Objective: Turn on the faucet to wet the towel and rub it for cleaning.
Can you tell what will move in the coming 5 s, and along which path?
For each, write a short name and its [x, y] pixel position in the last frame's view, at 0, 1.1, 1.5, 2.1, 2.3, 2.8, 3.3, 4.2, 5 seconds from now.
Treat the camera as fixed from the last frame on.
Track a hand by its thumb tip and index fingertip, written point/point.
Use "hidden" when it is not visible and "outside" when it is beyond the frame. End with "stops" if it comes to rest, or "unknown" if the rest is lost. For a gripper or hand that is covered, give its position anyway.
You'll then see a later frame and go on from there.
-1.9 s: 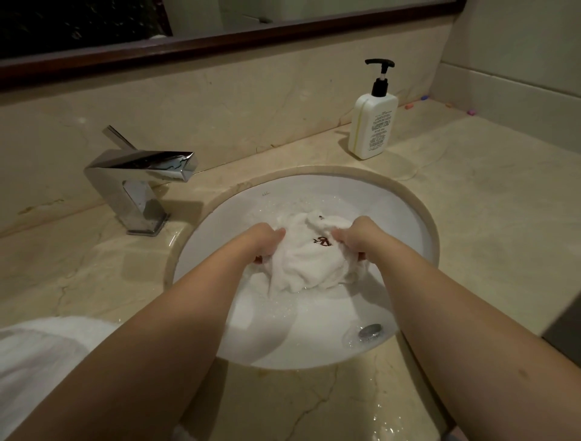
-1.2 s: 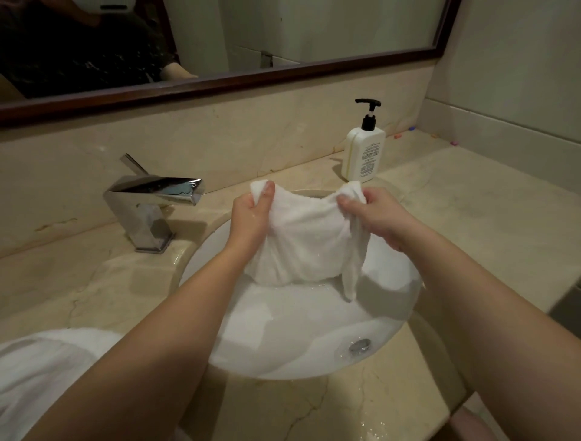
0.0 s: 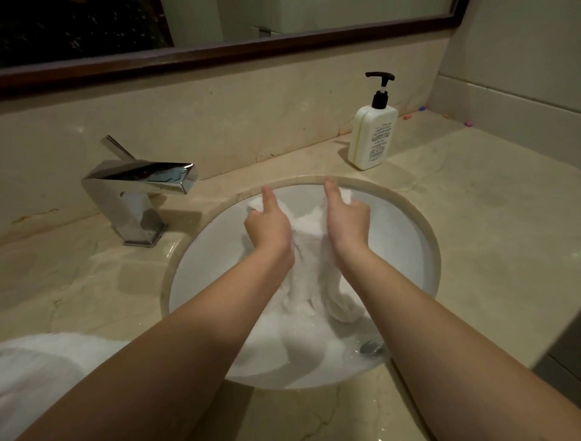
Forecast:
small white wet towel with red logo: [309, 264] [307, 275] [311, 267] [301, 279] [312, 275] [312, 269] [308, 278] [317, 273] [316, 273]
left hand: [268, 183]/[274, 203] [291, 186]/[308, 211] [290, 185]/[299, 213] [294, 187]/[311, 212] [299, 191]/[315, 212] [305, 190]/[322, 210] [296, 195]/[315, 214] stops
right hand: [331, 173]/[328, 208] [303, 196]/[297, 223] [312, 193]/[312, 225] [306, 185]/[304, 218] [313, 187]/[309, 216] [323, 185]/[316, 214] [309, 191]/[303, 218] [324, 190]/[313, 216] [321, 191]/[316, 221]

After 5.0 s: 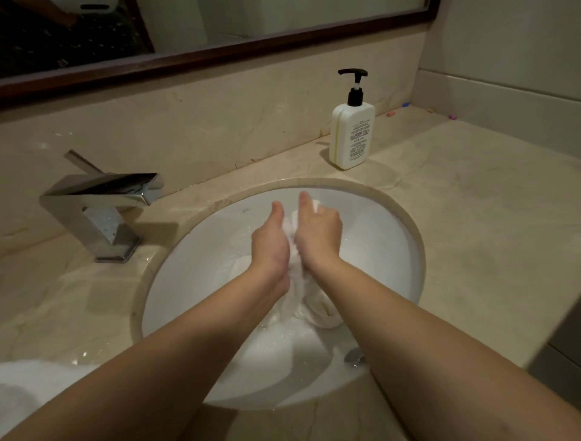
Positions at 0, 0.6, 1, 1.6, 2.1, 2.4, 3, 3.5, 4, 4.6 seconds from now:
small white wet towel with red logo: [299, 280] [300, 281] [289, 291] [287, 293] [297, 284] [289, 296] stops
right hand: [298, 194]/[294, 225] [306, 192]/[294, 222] [287, 201]/[279, 231] [283, 202]/[277, 231] [299, 196]/[289, 225] [289, 199]/[281, 230] [288, 194]/[286, 229] [292, 192]/[289, 226] [294, 192]/[286, 227] [291, 194]/[284, 225]

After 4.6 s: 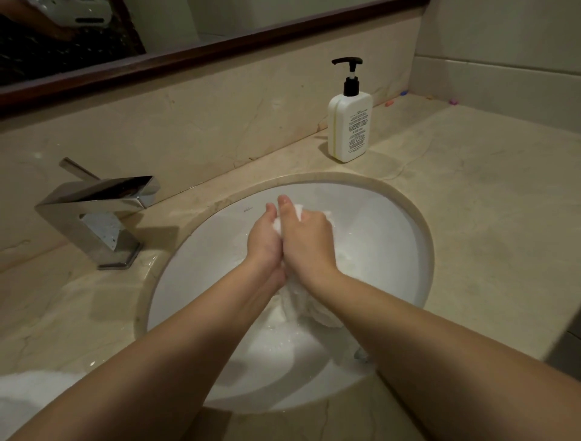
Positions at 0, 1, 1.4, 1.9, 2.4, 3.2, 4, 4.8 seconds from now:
small white wet towel with red logo: [297, 293] [296, 279] [298, 280] [299, 274] [296, 275] [288, 236] [287, 278] [302, 280]
left hand: [278, 201]/[306, 218] [276, 237]/[262, 253] [284, 254]/[273, 260] [285, 253]/[275, 251] [279, 233]/[277, 247] [264, 173]/[271, 193] [269, 181]/[287, 206] [270, 191]/[303, 223]
right hand: [291, 189]/[286, 222] [295, 252]/[308, 251] [309, 239]/[311, 249] [293, 243]/[301, 249] [301, 234]/[307, 245] [299, 170]/[298, 187] [278, 182]/[276, 223] [289, 188]/[289, 225]

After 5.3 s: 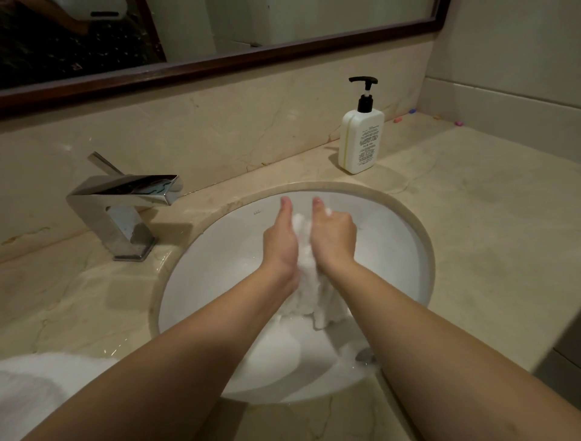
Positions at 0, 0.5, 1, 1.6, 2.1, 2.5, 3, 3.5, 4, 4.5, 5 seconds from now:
small white wet towel with red logo: [309, 277] [305, 289] [303, 293] [302, 295] [301, 291] [313, 282] [308, 292] [306, 299] [312, 289] [315, 277] [309, 287]
left hand: [286, 197]/[305, 222] [283, 203]/[317, 225] [281, 203]/[314, 228] [284, 201]/[315, 227] [283, 202]/[315, 230] [285, 201]/[317, 225] [282, 202]/[319, 226] [283, 204]/[319, 225] [295, 205]/[326, 227] [290, 205]/[327, 222] [290, 206]/[317, 229]
right hand: [308, 198]/[307, 232] [300, 199]/[297, 234] [297, 201]/[296, 236] [305, 202]/[303, 236] [301, 201]/[298, 236] [308, 198]/[303, 233] [301, 200]/[298, 234] [297, 199]/[296, 237] [300, 195]/[307, 235] [316, 188]/[315, 230] [299, 197]/[305, 236]

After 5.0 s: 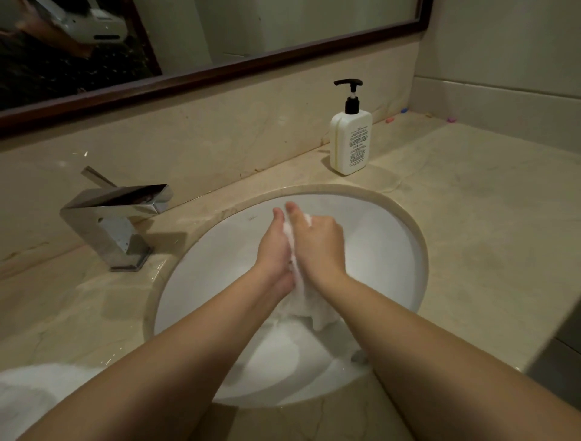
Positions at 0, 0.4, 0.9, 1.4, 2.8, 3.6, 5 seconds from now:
small white wet towel with red logo: [303, 289] [305, 280] [302, 289] [301, 266] [292, 258] [292, 272] [297, 278]
left hand: [282, 210]/[310, 231] [282, 206]/[317, 227] [283, 206]/[315, 228] [277, 192]/[297, 214] [268, 226]/[272, 246] [272, 236]/[268, 245] [281, 193]/[303, 221]
right hand: [288, 200]/[296, 239] [304, 197]/[309, 235] [296, 195]/[305, 236] [319, 186]/[321, 225] [314, 226]/[312, 231] [306, 248]/[305, 258] [293, 191]/[289, 227]

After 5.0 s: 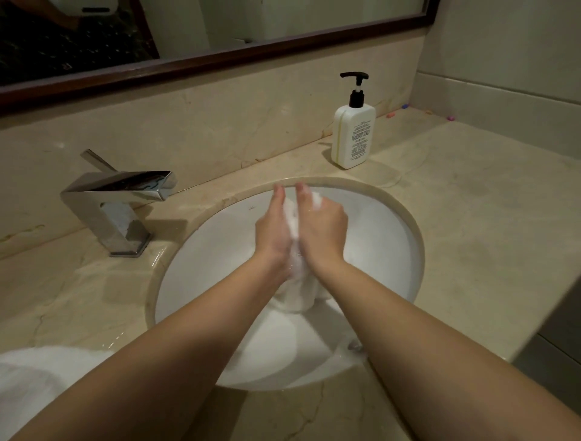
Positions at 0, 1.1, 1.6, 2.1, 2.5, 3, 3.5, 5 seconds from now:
small white wet towel with red logo: [298, 268] [304, 277] [294, 282] [307, 266] [304, 276] [302, 276] [299, 285] [306, 269]
left hand: [285, 184]/[305, 212] [289, 201]/[306, 223] [276, 200]/[300, 218] [291, 203]/[314, 222] [287, 206]/[310, 225] [284, 205]/[308, 225] [289, 203]/[309, 225] [289, 205]/[321, 224]
right hand: [297, 182]/[292, 218] [303, 190]/[300, 229] [282, 195]/[289, 231] [309, 187]/[308, 222] [294, 197]/[297, 235] [295, 194]/[299, 233] [293, 197]/[296, 237] [311, 185]/[305, 222]

